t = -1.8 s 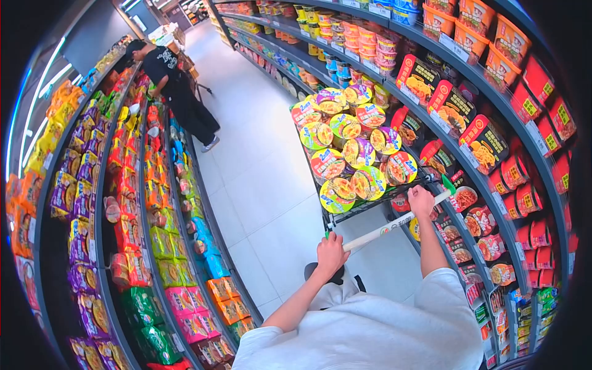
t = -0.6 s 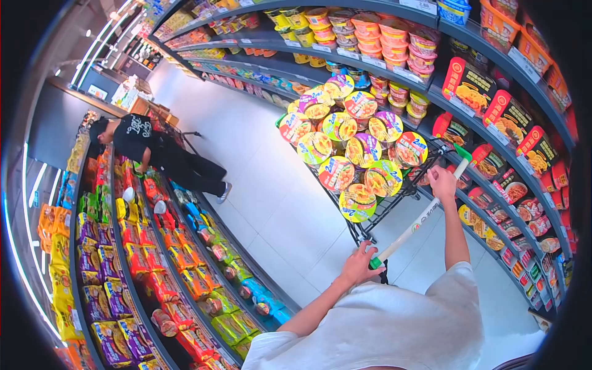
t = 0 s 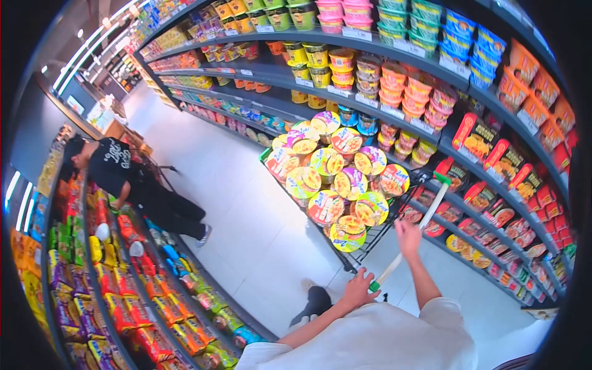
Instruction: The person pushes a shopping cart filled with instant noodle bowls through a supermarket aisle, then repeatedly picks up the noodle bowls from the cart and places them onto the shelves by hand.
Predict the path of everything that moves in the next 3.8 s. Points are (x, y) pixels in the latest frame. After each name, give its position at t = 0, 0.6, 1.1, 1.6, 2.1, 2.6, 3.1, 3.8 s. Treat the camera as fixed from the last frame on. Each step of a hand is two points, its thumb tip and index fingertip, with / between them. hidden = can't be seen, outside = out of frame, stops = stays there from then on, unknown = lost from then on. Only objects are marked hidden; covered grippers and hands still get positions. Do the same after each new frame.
shopping cart with green-trimmed handle: (346, 190) (313, 179) (290, 167) (269, 152) (259, 145) (243, 138) (238, 136) (231, 133)
left hand: (378, 292)/(372, 278) (330, 264)/(330, 252) (250, 262)/(246, 256) (237, 223)/(237, 216) (221, 199)/(221, 196) (217, 192)/(218, 190) (202, 164)/(205, 162) (195, 163)/(196, 163)
right hand: (397, 221)/(402, 228) (364, 210)/(370, 218) (334, 198)/(340, 205) (308, 172)/(311, 179) (294, 155)/(295, 162) (273, 151)/(276, 152) (256, 151)/(260, 149) (243, 142)/(246, 143)

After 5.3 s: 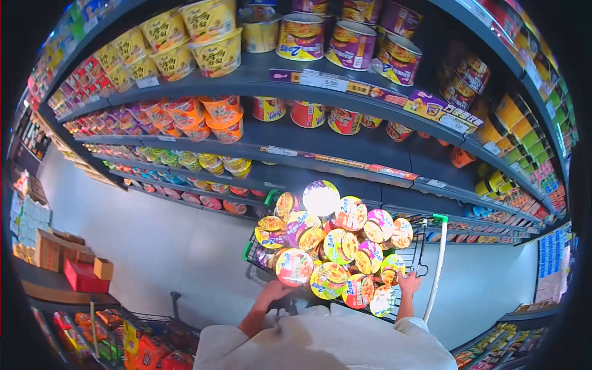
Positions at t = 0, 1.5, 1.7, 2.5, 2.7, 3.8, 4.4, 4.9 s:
shopping cart with green-trimmed handle: (338, 254) (308, 255) (301, 252) (293, 246) stops
purple and yellow noodle bowl: (303, 230) (303, 230) (303, 230) (303, 230) (263, 223) (245, 214) (256, 241) (271, 112)
left hand: (291, 290)/(288, 280) (227, 264)/(225, 259) (225, 244)/(227, 242) (235, 226)/(238, 230) (249, 229)/(247, 231) (227, 216)/(230, 217) (225, 221)/(241, 231) (224, 141)/(236, 110)
right hand: (399, 271)/(409, 274) (360, 280)/(374, 275) (355, 277)/(367, 276) (268, 268)/(272, 267) (269, 263)/(275, 266) (274, 261)/(279, 263) (270, 231)/(263, 229) (267, 114)/(268, 105)

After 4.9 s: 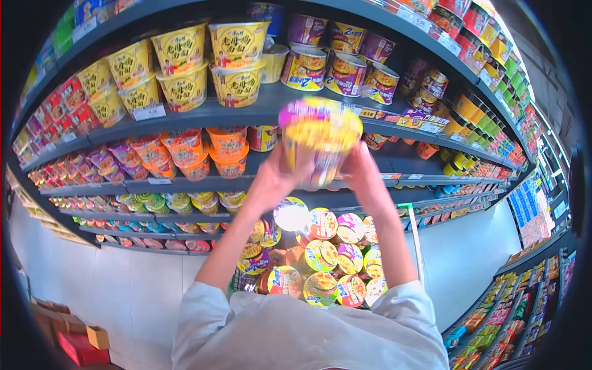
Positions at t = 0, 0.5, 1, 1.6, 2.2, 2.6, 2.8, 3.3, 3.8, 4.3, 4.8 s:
purple and yellow noodle bowl: (319, 141) (301, 60) (294, 75) hidden hidden (291, 84) stops
purple and yellow noodle bowl: (291, 215) (291, 215) (291, 215) (291, 215) (291, 215) (293, 214) (293, 215) (281, 234) (287, 239) (289, 244) (309, 213)
left hand: (312, 168)/(296, 140) (299, 61)/(274, 50) (293, 88)/(279, 59) (266, 234)/(260, 223) (261, 244)/(256, 235) (286, 211)/(284, 196) (289, 214)/(283, 198) (277, 229)/(268, 221) (282, 239)/(271, 225) (288, 244)/(276, 236) (265, 202)/(268, 195)
right hand: (359, 143)/(338, 135) (312, 74)/(323, 53) (308, 83)/(324, 61) (321, 182)/(330, 170) (318, 247)/(322, 243) (298, 228)/(302, 231) (297, 225)/(300, 227) (298, 228)/(296, 230) (302, 236)/(307, 238) (309, 240)/(313, 241) (354, 198)/(343, 195)

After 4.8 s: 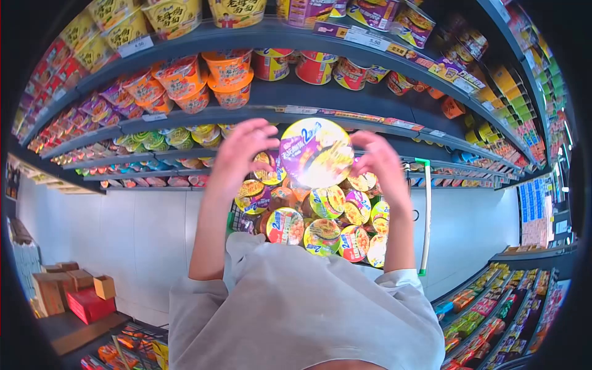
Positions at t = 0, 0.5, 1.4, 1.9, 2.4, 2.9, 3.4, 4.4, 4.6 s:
purple and yellow noodle bowl: (315, 154) (311, 190) (295, 192) (309, 169) outside outside outside hidden hidden
left hand: (260, 137)/(266, 127) (284, 175)/(302, 182) (263, 174)/(286, 171) (306, 196)/(299, 166) outside outside (317, 3)/outside (247, 226)/(241, 221) (255, 223)/(248, 213)
right hand: (373, 143)/(359, 137) (338, 182)/(325, 180) (312, 192)/(324, 172) (321, 179)/(337, 164) outside outside outside (312, 220)/(315, 212) (314, 223)/(318, 215)

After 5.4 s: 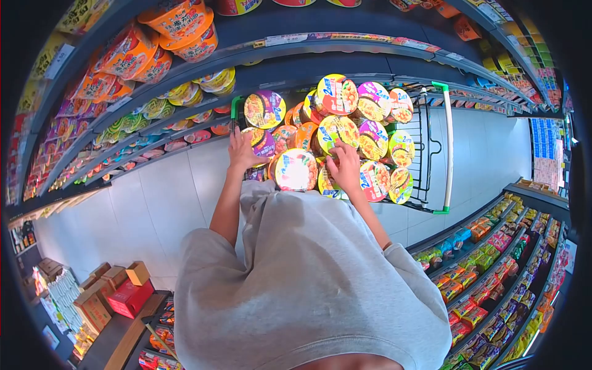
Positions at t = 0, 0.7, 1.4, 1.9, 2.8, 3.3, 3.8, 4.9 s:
purple and yellow noodle bowl: (258, 145) (247, 154) (251, 182) (298, 167) (311, 162) (415, 26) hidden hidden
left hand: (266, 162)/(249, 131) (258, 170)/(239, 145) (219, 196)/(228, 160) (278, 149)/(283, 143) (302, 150)/(303, 143) (427, 66)/outside unknown
right hand: (330, 159)/(334, 152) (329, 162)/(333, 156) (313, 158)/(312, 151) (325, 158)/(319, 151) (346, 138)/(331, 140) (434, 69)/(457, 23) unknown

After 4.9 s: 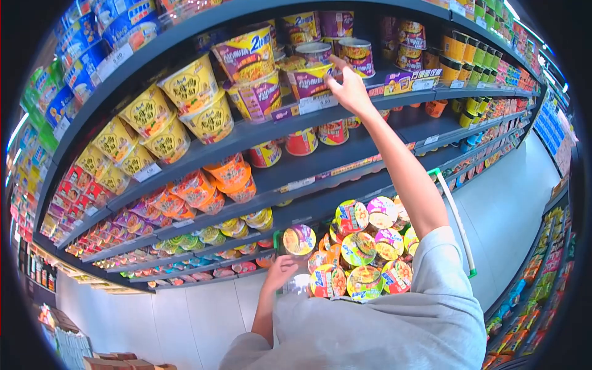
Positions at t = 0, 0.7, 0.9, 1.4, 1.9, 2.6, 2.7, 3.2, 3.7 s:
purple and yellow noodle bowl: (299, 240) (299, 240) (298, 239) (299, 240) (297, 234) (314, 250) (318, 254) (328, 238) (351, 123)
left hand: (297, 267)/(289, 256) (303, 287)/(294, 276) (299, 261)/(289, 252) (291, 251)/(283, 244) (286, 240)/(281, 240) (288, 245)/(302, 241) (292, 247)/(306, 243) (304, 240)/(317, 236) (348, 169)/(322, 120)
right hand: (327, 76)/(332, 58) (317, 232)/(317, 225) (311, 244)/(314, 240) (305, 239)/(312, 236) (304, 229)/(311, 224) (332, 237)/(322, 237) (336, 239)/(326, 240) (345, 237)/(347, 229) (363, 161)/(384, 123)

